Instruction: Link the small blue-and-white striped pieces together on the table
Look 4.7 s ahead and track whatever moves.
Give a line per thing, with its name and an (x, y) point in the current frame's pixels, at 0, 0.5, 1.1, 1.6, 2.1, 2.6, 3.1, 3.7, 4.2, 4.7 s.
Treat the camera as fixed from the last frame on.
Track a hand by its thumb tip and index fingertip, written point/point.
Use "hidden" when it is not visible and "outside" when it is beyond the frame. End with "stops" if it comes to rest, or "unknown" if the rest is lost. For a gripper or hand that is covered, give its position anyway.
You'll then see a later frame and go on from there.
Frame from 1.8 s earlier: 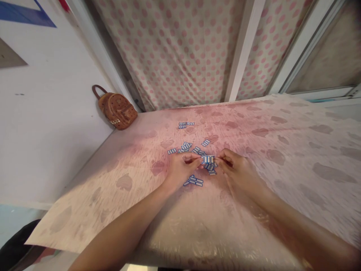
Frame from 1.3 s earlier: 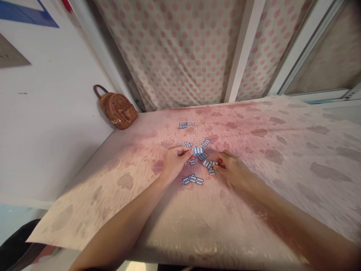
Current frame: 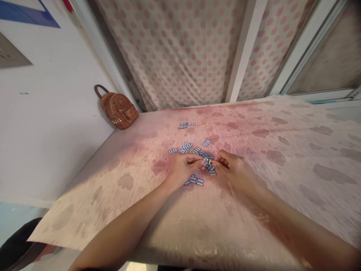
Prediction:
stack of blue-and-white striped pieces: (207, 161) (210, 161) (200, 153) (200, 155) (205, 159) (207, 161) (201, 155) (203, 159) (206, 163) (207, 164)
blue-and-white striped piece: (210, 168) (209, 166) (208, 165) (211, 156) (209, 159) hidden hidden hidden hidden hidden
blue-and-white striped piece: (213, 172) (213, 172) (213, 172) (213, 172) (213, 172) (213, 172) (213, 167) (213, 160) (208, 164) hidden
left hand: (208, 161)/(207, 164) (207, 160)/(205, 162) (196, 153)/(197, 154) (195, 155)/(197, 157) (202, 160)/(203, 162) (203, 161)/(204, 163) (196, 156)/(198, 158) (200, 158)/(201, 161) (204, 162)/(204, 165) (206, 164)/(206, 167)
right hand: (215, 162)/(219, 168) (212, 166)/(205, 158) (211, 168)/(209, 165) (220, 159)/(217, 166) (214, 163)/(218, 169) (214, 163)/(217, 169) (214, 170)/(214, 168) (219, 160)/(214, 165) (214, 162)/(218, 168) (214, 163)/(217, 168)

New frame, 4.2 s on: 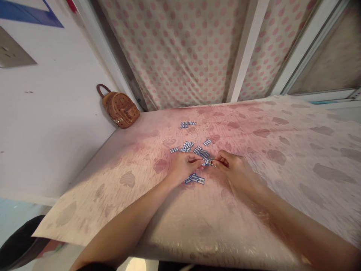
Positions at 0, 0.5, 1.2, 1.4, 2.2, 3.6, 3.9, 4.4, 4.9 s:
stack of blue-and-white striped pieces: (207, 162) (208, 163) (209, 162) (207, 159) (193, 146) (207, 153) (204, 153) (204, 155) (200, 152)
blue-and-white striped piece: (208, 142) (208, 142) (208, 142) (208, 142) hidden (208, 153) hidden hidden hidden
left hand: (205, 161)/(205, 164) (207, 163)/(207, 166) (206, 160)/(204, 163) (204, 158)/(203, 162) (189, 148)/(191, 150) (202, 154)/(203, 157) (200, 153)/(201, 155) (202, 155)/(202, 157) (197, 152)/(197, 154)
right hand: (215, 161)/(219, 166) (214, 162)/(218, 167) (212, 167)/(206, 159) (212, 163)/(206, 153) unknown

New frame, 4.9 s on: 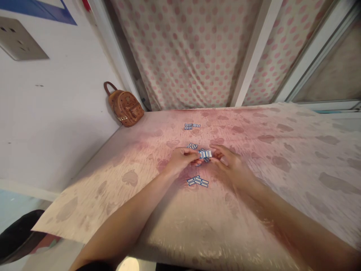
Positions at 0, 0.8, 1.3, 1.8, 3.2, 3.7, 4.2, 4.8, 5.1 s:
stack of blue-and-white striped pieces: (205, 154) (200, 151) (209, 156) (206, 154) (212, 160) (208, 156) stops
left hand: (202, 154)/(202, 156) (196, 151)/(198, 153) (205, 156)/(207, 158) (201, 154)/(203, 156) (207, 159)/(208, 160) (206, 156)/(207, 157) (207, 156)/(207, 152) (210, 157)/(210, 157) (209, 157)/(210, 158)
right hand: (215, 158)/(210, 150) (217, 156)/(219, 160) (214, 158)/(217, 164) (214, 157)/(215, 161) (214, 155)/(211, 156) (212, 156)/(215, 159) stops

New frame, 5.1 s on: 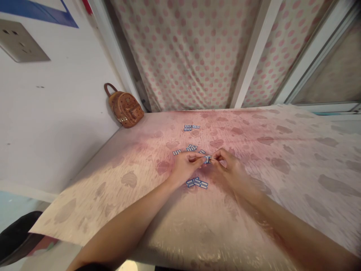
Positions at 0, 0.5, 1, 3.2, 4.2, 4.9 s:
stack of blue-and-white striped pieces: (208, 160) (209, 159) (207, 160) hidden (197, 130) (197, 130)
blue-and-white striped piece: hidden hidden hidden hidden (193, 147) (211, 155)
right hand: (212, 159)/(213, 160) (211, 163)/(206, 159) (212, 158)/(211, 163) (227, 163)/(227, 174) (212, 152)/(212, 157) (213, 156)/(212, 159)

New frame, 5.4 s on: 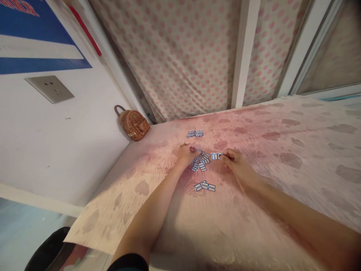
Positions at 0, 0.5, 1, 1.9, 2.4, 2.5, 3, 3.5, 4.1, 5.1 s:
blue-and-white striped piece: (216, 157) (216, 153) (214, 159) (215, 155) (216, 156) (216, 156) (216, 156) (216, 157) (215, 157) (196, 146)
blue-and-white striped piece: (199, 154) (202, 151) (209, 158) hidden hidden hidden hidden hidden hidden hidden
left hand: (199, 153)/(196, 151) (198, 150)/(199, 150) (208, 156)/(209, 147) (212, 155)/(211, 158) (213, 156)/(214, 158) (213, 157)/(215, 159) (215, 157)/(216, 159) (212, 155)/(215, 158) (213, 157)/(214, 159) (193, 147)/(194, 148)
right hand: (220, 157)/(222, 161) (222, 154)/(223, 159) (219, 157)/(216, 159) (222, 155)/(225, 157) (221, 156)/(225, 160) (221, 156)/(224, 160) (221, 156)/(224, 160) (220, 156)/(225, 159) (221, 156)/(223, 162) (213, 152)/(214, 154)

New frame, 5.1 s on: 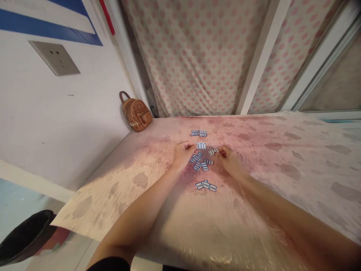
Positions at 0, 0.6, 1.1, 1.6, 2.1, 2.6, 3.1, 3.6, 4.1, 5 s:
blue-and-white striped piece: (201, 145) (218, 153) (219, 154) (205, 144) (204, 146) (211, 152) (215, 155) stops
blue-and-white striped piece: (213, 151) (222, 153) hidden hidden hidden hidden hidden hidden hidden hidden
blue-and-white striped piece: (209, 162) (209, 162) (209, 162) (208, 162) (212, 156) (219, 154) (219, 156) hidden hidden hidden
left hand: (198, 146)/(199, 147) (214, 153)/(214, 154) (215, 155)/(216, 156) (202, 145)/(202, 146) (201, 147)/(201, 148) (208, 152)/(209, 154) (213, 155)/(214, 157) (214, 156)/(215, 158) (215, 155)/(214, 157) (211, 153)/(211, 154)
right hand: (217, 154)/(217, 156) (222, 156)/(219, 166) (221, 156)/(218, 166) (213, 163)/(213, 162) (218, 162)/(218, 162) (225, 157)/(221, 161) (223, 157)/(226, 164) (224, 157)/(227, 164) (220, 158)/(220, 154) (222, 155)/(220, 162)

